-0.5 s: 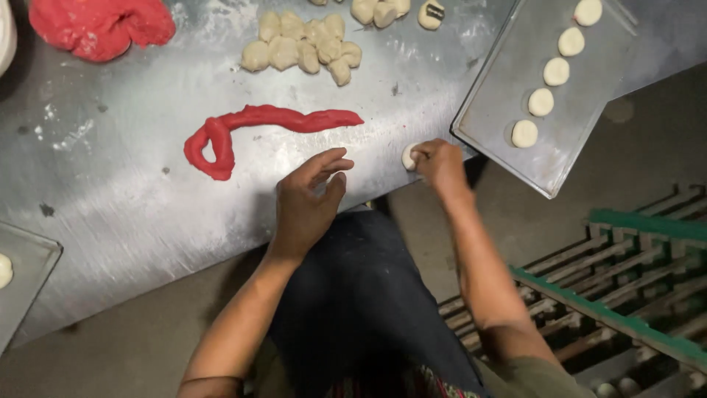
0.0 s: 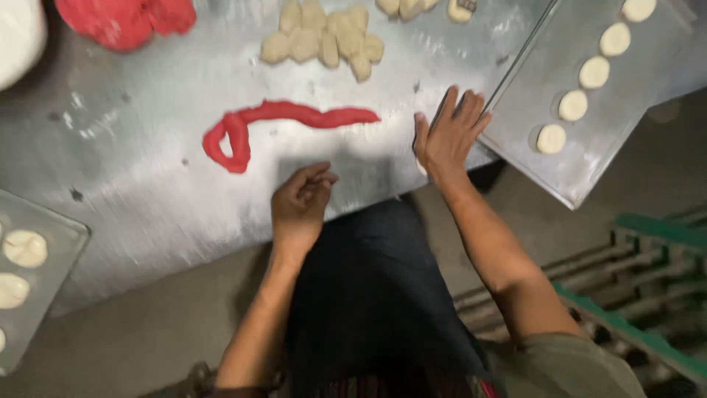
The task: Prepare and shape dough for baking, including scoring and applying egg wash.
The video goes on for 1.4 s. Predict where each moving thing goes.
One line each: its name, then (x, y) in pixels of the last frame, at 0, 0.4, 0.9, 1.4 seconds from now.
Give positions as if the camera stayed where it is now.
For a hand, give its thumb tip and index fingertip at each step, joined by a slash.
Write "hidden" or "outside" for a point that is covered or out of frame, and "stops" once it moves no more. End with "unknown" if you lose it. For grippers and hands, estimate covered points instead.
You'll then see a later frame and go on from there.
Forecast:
round flattened dough disc: (426, 164) (438, 183) (589, 134) (633, 65)
small pale dough lump: (275, 48) (275, 48) (262, 76) (248, 105)
left hand: (326, 191)/(329, 174) (296, 93)/(282, 80) (261, 71)/(251, 74) (235, 91)/(247, 97)
right hand: (418, 122)/(453, 96) (444, 182)/(454, 171) (603, 135)/(589, 123) (625, 71)/(641, 59)

